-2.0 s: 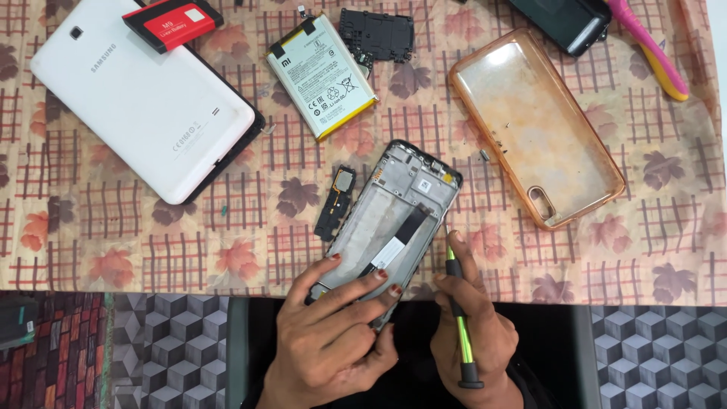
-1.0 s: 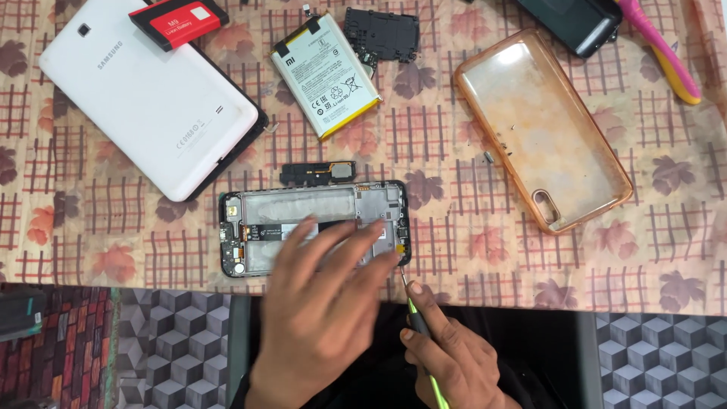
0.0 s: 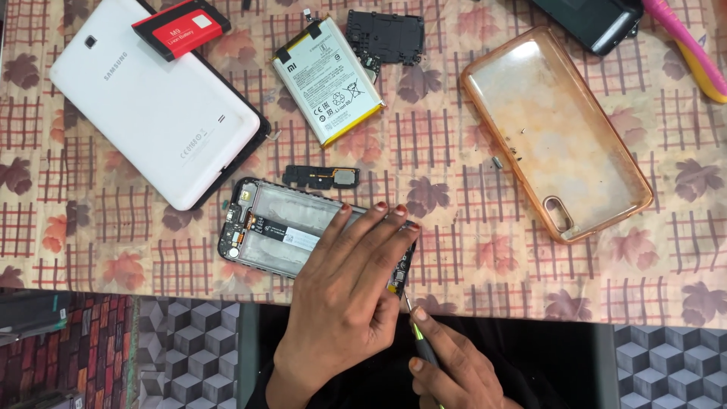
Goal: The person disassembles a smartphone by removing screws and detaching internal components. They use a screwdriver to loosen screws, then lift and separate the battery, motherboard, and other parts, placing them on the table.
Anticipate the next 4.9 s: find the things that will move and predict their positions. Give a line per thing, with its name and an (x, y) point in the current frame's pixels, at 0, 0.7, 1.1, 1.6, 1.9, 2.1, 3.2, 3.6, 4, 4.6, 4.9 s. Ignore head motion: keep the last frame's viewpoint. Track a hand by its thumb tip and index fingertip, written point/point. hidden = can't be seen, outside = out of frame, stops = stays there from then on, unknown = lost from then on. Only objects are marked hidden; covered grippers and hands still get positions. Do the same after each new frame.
green and black screwdriver: (429, 358) (429, 354) (441, 348) (448, 362) (444, 358) (454, 357) (436, 364) (429, 360) (424, 356) (415, 352) (399, 352)
black loudspeaker module: (321, 177) (326, 169) (331, 167) (332, 166) (332, 166) (332, 166) (332, 166) (349, 166) (361, 164) stops
small charging circuit board: (232, 225) (241, 195) (266, 179) (262, 178) (264, 179) (269, 176) (279, 170) (281, 173) (286, 170) stops
left hand: (381, 284)/(405, 232) (376, 299)/(394, 293) (365, 316)/(390, 313) (398, 314)/(385, 298) (395, 317)/(384, 306) (393, 323)/(386, 308) (377, 336)/(371, 323) (384, 337)/(366, 328) (380, 339)/(364, 331) stops
right hand: (412, 357)/(427, 356) (413, 348)/(424, 348) (419, 340)/(426, 335) (439, 362)/(446, 360) (430, 358)/(440, 352) (451, 368)/(448, 353) (425, 357)/(431, 355) (421, 362)/(426, 354) (413, 355)/(420, 350) (399, 343)/(409, 346) (383, 348)/(398, 348)

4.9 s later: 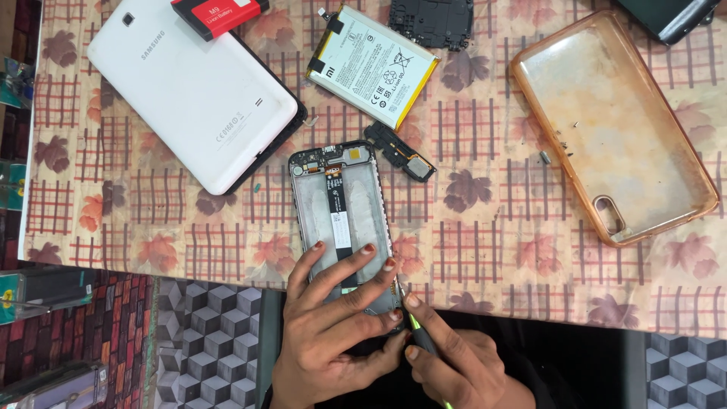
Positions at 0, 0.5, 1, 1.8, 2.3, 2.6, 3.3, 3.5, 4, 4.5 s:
opened smartphone frame: (345, 240) (347, 239) (347, 239) (344, 236) (344, 240) (344, 242) (348, 240) (349, 241) (355, 242) (368, 243)
green and black screwdriver: (428, 350) (433, 357) (427, 357) (426, 354) (438, 359) (425, 346) (435, 348) (451, 345) (446, 336) (440, 323)
black loudspeaker module: (400, 152) (400, 152) (400, 152) (400, 152) (400, 152) (400, 152) (400, 152) (400, 152) (428, 147) (436, 173)
small charging circuit board: (320, 156) (322, 154) (322, 155) (318, 151) (318, 152) (320, 154) (327, 152) (329, 152) (346, 151) (383, 151)
left hand: (410, 333)/(390, 329) (405, 337)/(392, 322) (405, 337)/(392, 323) (403, 333)/(389, 323) (404, 334)/(390, 325) (401, 336)/(390, 323) (399, 338)/(391, 322) (398, 339)/(390, 323) (401, 342)/(386, 336) (385, 342)/(375, 350)
right hand: (412, 344)/(427, 345) (414, 354)/(423, 345) (413, 353)/(422, 336) (409, 349)/(422, 342) (418, 347)/(429, 337) (409, 332)/(417, 324) (414, 332)/(423, 326) (423, 335)/(435, 325) (427, 310)/(430, 312) (432, 300)/(416, 290)

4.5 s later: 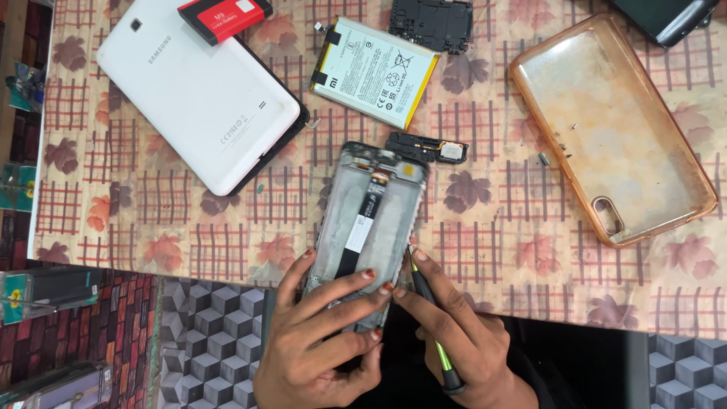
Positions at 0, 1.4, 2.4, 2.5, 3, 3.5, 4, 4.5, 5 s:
opened smartphone frame: (361, 244) (278, 195) (329, 180) (331, 179) (335, 174) (324, 165) (330, 168) (320, 150) (335, 156)
green and black screwdriver: (433, 322) outside (482, 156) (475, 164) (435, 199) (467, 163) (483, 157) (485, 154) (514, 128)
left hand: (378, 341)/(369, 350) (219, 269)/(218, 218) (209, 237)/(224, 202) (231, 233)/(226, 200) (270, 235)/(203, 198) (212, 212)/(234, 198) (248, 223)/(200, 186) (361, 158)/(357, 145) (234, 178)/(214, 150)
right hand: (425, 300)/(409, 289) (485, 336)/(460, 325) (430, 139)/(407, 118) (428, 140)/(406, 119) (398, 192)/(418, 121) (426, 141)/(421, 112) (428, 139)/(433, 114) (422, 141)/(423, 116) (440, 126)/(443, 116)

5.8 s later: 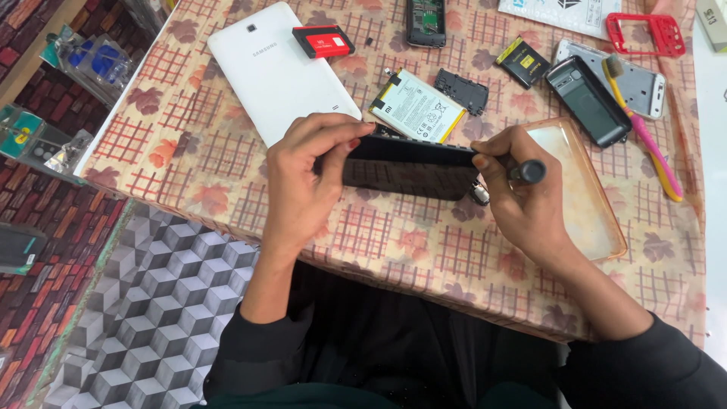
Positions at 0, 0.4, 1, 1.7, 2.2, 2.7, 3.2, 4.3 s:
opened smartphone frame: (398, 166) (390, 167) (398, 208) (403, 214) (410, 208) stops
green and black screwdriver: (523, 170) (518, 182) (504, 277) (502, 207) (507, 197) (495, 193) hidden (473, 244)
black loudspeaker module: (479, 191) (479, 191) (479, 191) (473, 183) (476, 187) (466, 183) (463, 190) (463, 190)
small charging circuit board: hidden hidden (440, 166) (440, 166) (440, 166) (440, 166) hidden (436, 272)
left hand: (350, 141)/(365, 124) (311, 154)/(314, 130) (325, 170)/(336, 155) (367, 226)/(364, 175) (354, 194)/(354, 168) (299, 186)/(325, 145) (321, 180)/(333, 159) (441, 283)/(442, 257)
right hand: (479, 156)/(488, 157) (476, 168)/(487, 167) (460, 268)/(463, 256) (467, 201)/(483, 177) (499, 197)/(490, 180) (496, 192)/(484, 165) (482, 180)/(453, 156) (453, 267)/(451, 251)

